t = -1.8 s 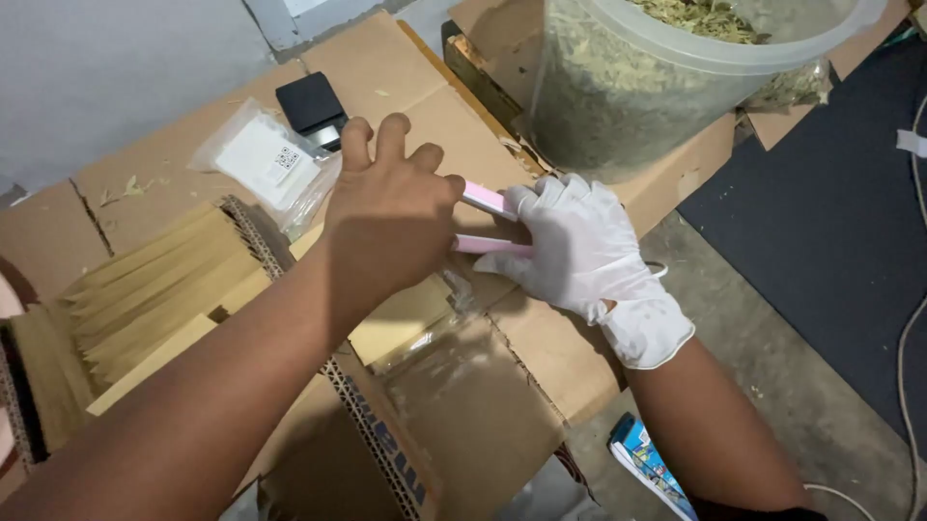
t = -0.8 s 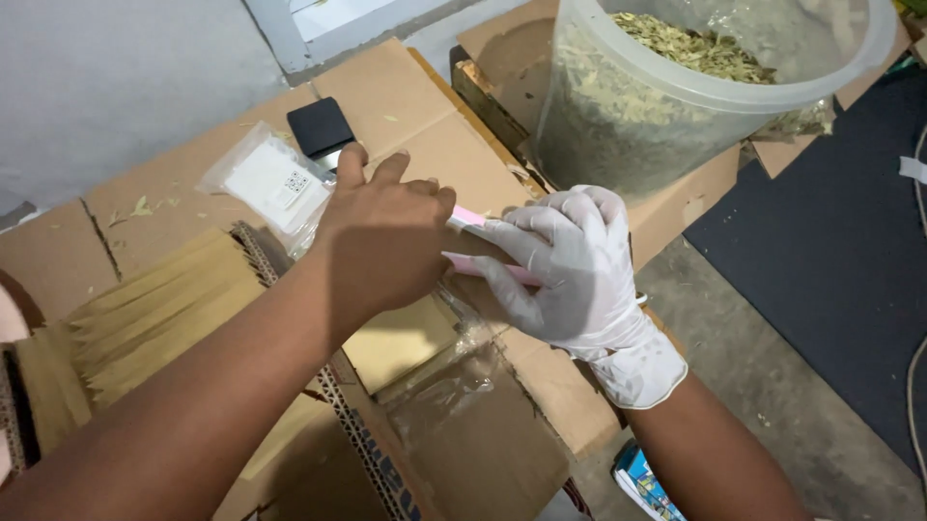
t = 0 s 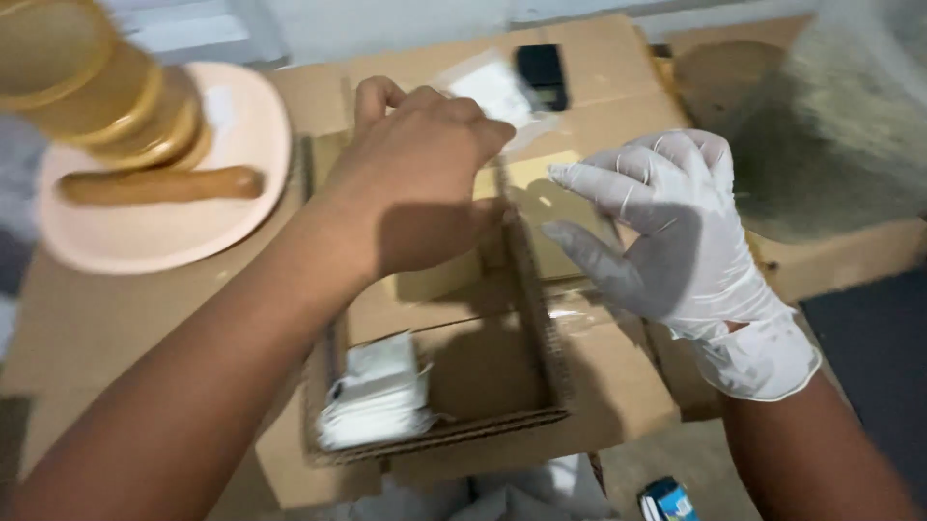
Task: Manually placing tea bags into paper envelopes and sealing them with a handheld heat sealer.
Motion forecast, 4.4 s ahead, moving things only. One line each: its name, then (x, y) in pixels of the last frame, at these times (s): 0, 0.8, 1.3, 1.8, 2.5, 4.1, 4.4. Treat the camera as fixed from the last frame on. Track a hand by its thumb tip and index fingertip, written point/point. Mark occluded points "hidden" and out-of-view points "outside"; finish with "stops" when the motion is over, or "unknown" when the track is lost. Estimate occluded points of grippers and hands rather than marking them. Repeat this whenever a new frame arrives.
brown paper envelope: (439, 272) (432, 231) (427, 233) (434, 246) (435, 249) (403, 259) (403, 259)
left hand: (496, 208)/(511, 145) (378, 263)/(356, 167) (395, 237)/(402, 249) (402, 250)/(398, 232) (346, 303)/(370, 251) (364, 336)/(364, 352) (353, 341)/(354, 357)
right hand: (553, 227)/(558, 172) (453, 210)/(446, 165) (458, 220)/(460, 177) (468, 230)/(463, 204) (479, 231)/(482, 220) (500, 235)/(505, 224) (481, 271)/(453, 275)

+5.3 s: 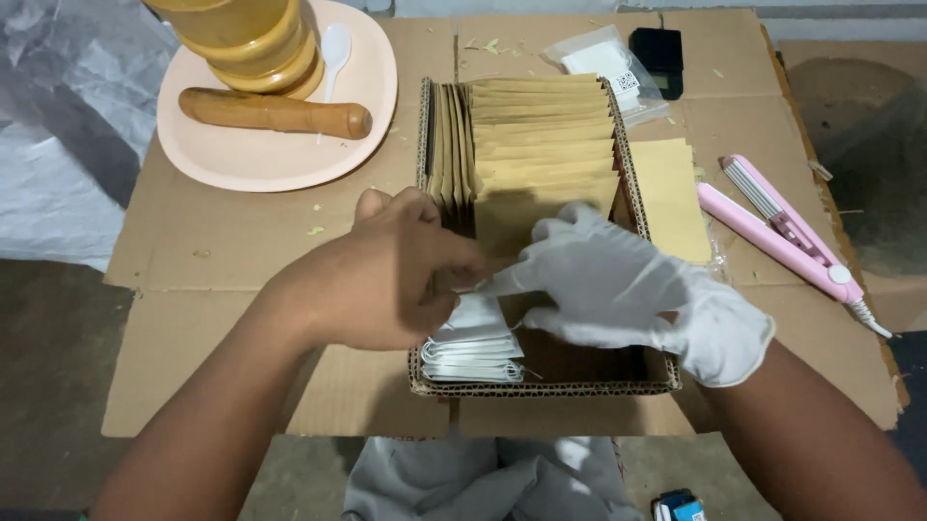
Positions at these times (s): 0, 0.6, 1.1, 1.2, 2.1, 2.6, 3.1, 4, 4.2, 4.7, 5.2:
stack of white tea bags: (472, 342) (471, 338) (472, 303) (476, 299) (480, 272) (479, 266) (478, 265) (477, 265) (479, 262) (479, 248) (483, 253)
left hand: (429, 290)/(458, 306) (446, 379)/(469, 309) (455, 334)/(464, 292) (429, 295)/(449, 298) (443, 274)/(463, 248) (416, 269)/(453, 242) (401, 249)/(456, 227) (425, 220)/(449, 225) (423, 217)/(448, 215) (407, 226)/(443, 219) (423, 223)/(451, 225)
right hand: (526, 326)/(479, 294) (510, 350)/(484, 318) (518, 297)/(529, 301) (520, 295)/(532, 299) (503, 289)/(524, 271) (503, 288)/(514, 266) (516, 268)/(503, 271) (526, 339)/(490, 329) (528, 328)/(489, 320) (548, 319)/(469, 310) (588, 290)/(544, 288)

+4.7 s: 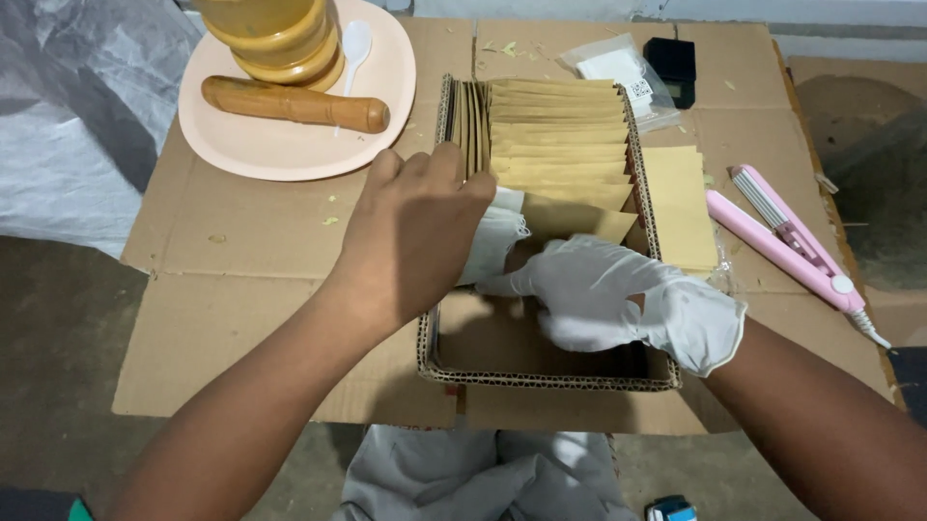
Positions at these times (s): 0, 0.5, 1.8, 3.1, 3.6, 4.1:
stack of white tea bags: (491, 239) (493, 245) (484, 251) (471, 291) stops
single white tea bag: hidden hidden hidden (575, 231) (596, 217) (592, 235)
left hand: (422, 215)/(456, 209) (437, 213)/(464, 217) (409, 236)/(450, 232) (541, 202)/(569, 183) (501, 236)/(544, 205) (560, 159)/(548, 161)
right hand: (555, 311)/(477, 301) (595, 285)/(551, 283) (547, 258)/(527, 258) (612, 209)/(588, 166) (636, 199)/(623, 150) (629, 208)/(611, 161)

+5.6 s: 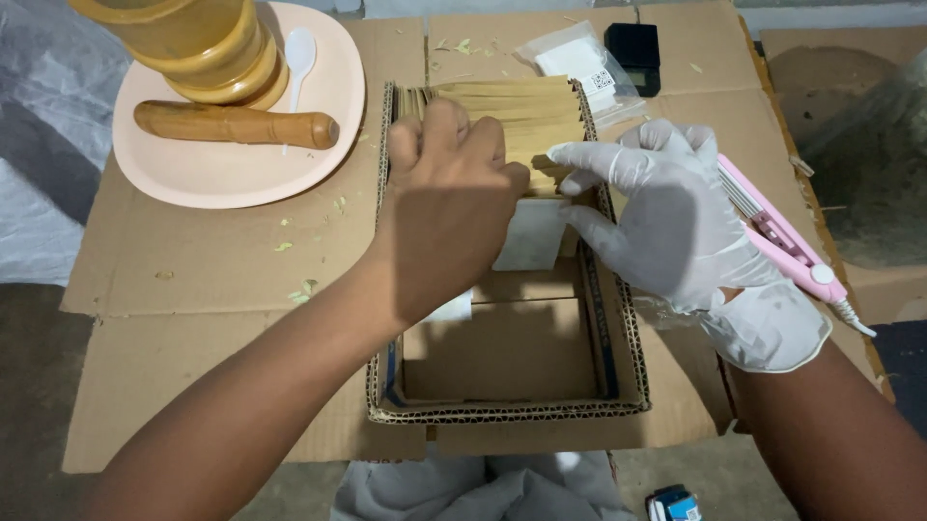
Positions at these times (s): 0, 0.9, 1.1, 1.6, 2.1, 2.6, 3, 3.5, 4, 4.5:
pink handheld heat sealer: (782, 236) (782, 236) (782, 236) (782, 236) (782, 236) (885, 179) (880, 180) outside outside (716, 129)
single white tea bag: (530, 236) (539, 232) (550, 232) (550, 232) (550, 232) (550, 232) (550, 232) (550, 232) (550, 232) (529, 231)
left hand: (475, 179)/(486, 194) (529, 232)/(526, 196) (558, 227)/(567, 205) (637, 201)/(650, 186) (708, 194)/(715, 194) (718, 237)/(743, 177) (712, 223)/(733, 188) (709, 216)/(731, 176) (608, 169)/(604, 170) (517, 220)/(504, 199)
right hand: (562, 211)/(556, 156) (577, 217)/(572, 173) (603, 222)/(602, 179) (678, 213)/(654, 168) (756, 206)/(772, 157) (732, 247)/(748, 202) (739, 247)/(754, 213) (733, 243)/(746, 177) (753, 205)/(777, 105) (672, 187)/(639, 91)

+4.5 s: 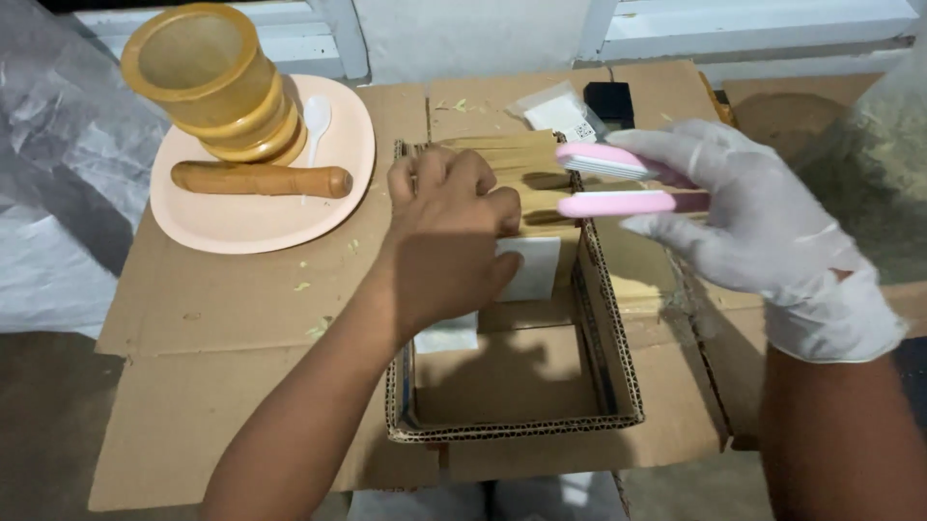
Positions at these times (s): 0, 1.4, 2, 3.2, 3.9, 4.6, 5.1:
pink handheld heat sealer: (652, 185) (561, 183) (552, 198) (532, 210) stops
left hand: (517, 258)/(505, 240) (505, 231)/(499, 221) (522, 248)/(482, 220) (512, 242)/(492, 244) (507, 244)/(491, 245) (509, 247)/(485, 252) (533, 270)/(517, 208)
right hand: (652, 226)/(616, 147) (578, 223)/(571, 170) (572, 228)/(562, 194) (563, 240)/(552, 196) (562, 237)/(552, 196) (559, 239)/(550, 196) (558, 242)/(550, 182)

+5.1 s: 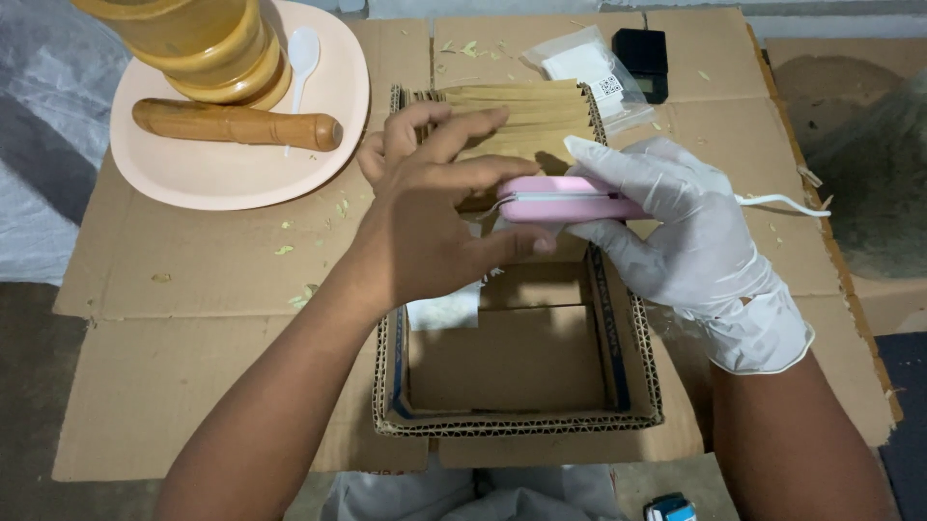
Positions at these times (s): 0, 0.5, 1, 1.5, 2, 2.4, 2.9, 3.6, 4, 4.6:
pink handheld heat sealer: (582, 200) (568, 186) (568, 187) (569, 187) (565, 190) stops
left hand: (547, 251)/(532, 176) (532, 211)/(522, 173) (529, 207)/(522, 177) (531, 217)/(521, 179) (525, 217)/(522, 175) (527, 221)/(521, 178) (527, 224)/(518, 179) stops
right hand: (576, 218)/(574, 146) (575, 224)/(580, 146) (565, 231)/(579, 136) (562, 218)/(572, 143) stops

